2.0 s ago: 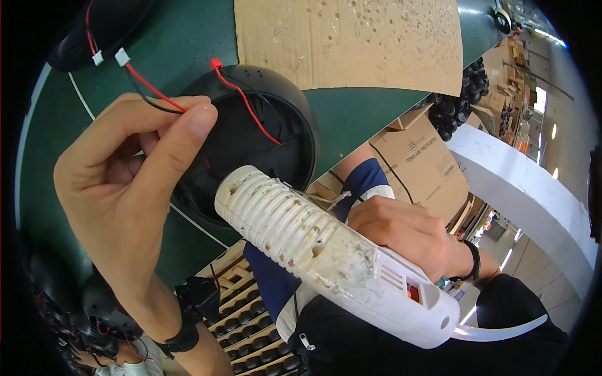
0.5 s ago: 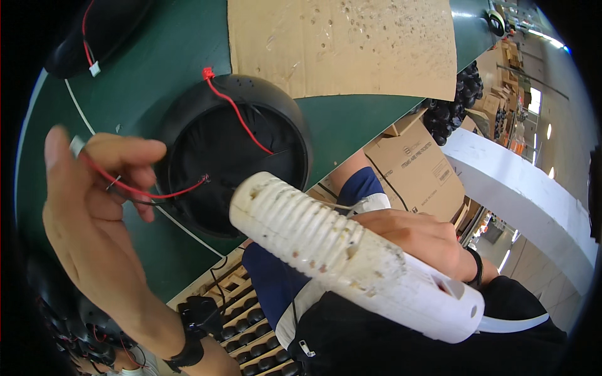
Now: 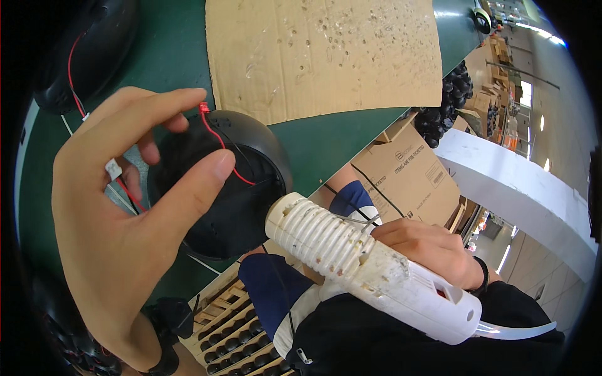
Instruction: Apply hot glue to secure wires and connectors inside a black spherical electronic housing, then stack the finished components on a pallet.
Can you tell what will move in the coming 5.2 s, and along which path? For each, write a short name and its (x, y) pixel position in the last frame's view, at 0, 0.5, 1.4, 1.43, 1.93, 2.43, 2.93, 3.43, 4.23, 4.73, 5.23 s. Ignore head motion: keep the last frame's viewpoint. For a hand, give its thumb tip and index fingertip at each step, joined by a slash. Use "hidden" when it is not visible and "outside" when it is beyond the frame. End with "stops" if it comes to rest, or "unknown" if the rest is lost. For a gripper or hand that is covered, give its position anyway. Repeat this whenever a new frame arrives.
white hot glue gun: (376, 273) (375, 274) (374, 279) (376, 279) (374, 276) (384, 272) (457, 199) (426, 62) outside hidden hidden
black round housing with red wires: (224, 183) (224, 183) (224, 183) (224, 183) (224, 183) (224, 183) (224, 183) (138, 290) (164, 327) outside outside
left hand: (205, 146)/(193, 108) (290, 117)/(274, 106) (223, 138)/(208, 128) (208, 145)/(194, 135) (190, 253)/(177, 236) (103, 245)/(103, 191) (249, 253)/(145, 183) (199, 286)/(102, 266) (214, 301)/(129, 320) (302, 372)/outside outside
right hand: (390, 285)/(381, 253) (387, 292)/(380, 261) (388, 294)/(386, 269) (391, 293)/(388, 269) (390, 291)/(388, 264) (402, 295)/(398, 263) (469, 275)/(460, 237) (422, 87)/(427, 70) unknown

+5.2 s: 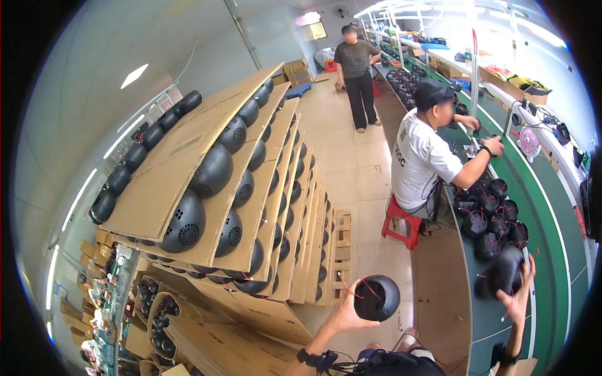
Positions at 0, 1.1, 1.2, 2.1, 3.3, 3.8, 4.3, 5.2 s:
black round housing with red wires: (376, 298) (152, 63) (162, 65) (173, 120) (213, 81) stops
black round housing with red wires: (506, 273) (213, 94) (219, 93) (221, 92) (193, 107) (149, 142) (147, 141) (165, 129)
left hand: (376, 322)/(357, 278) (168, 61)/(143, 90) (169, 56)/(144, 81) (175, 110)/(161, 116) (210, 99)/(200, 96) (161, 139)/(138, 125) (158, 138)/(131, 136) (172, 138)/(160, 138)
right hand: (499, 294)/(531, 255) (224, 91)/(220, 72) (225, 91)/(221, 74) (231, 90)/(230, 75) (236, 98)/(232, 102) stops

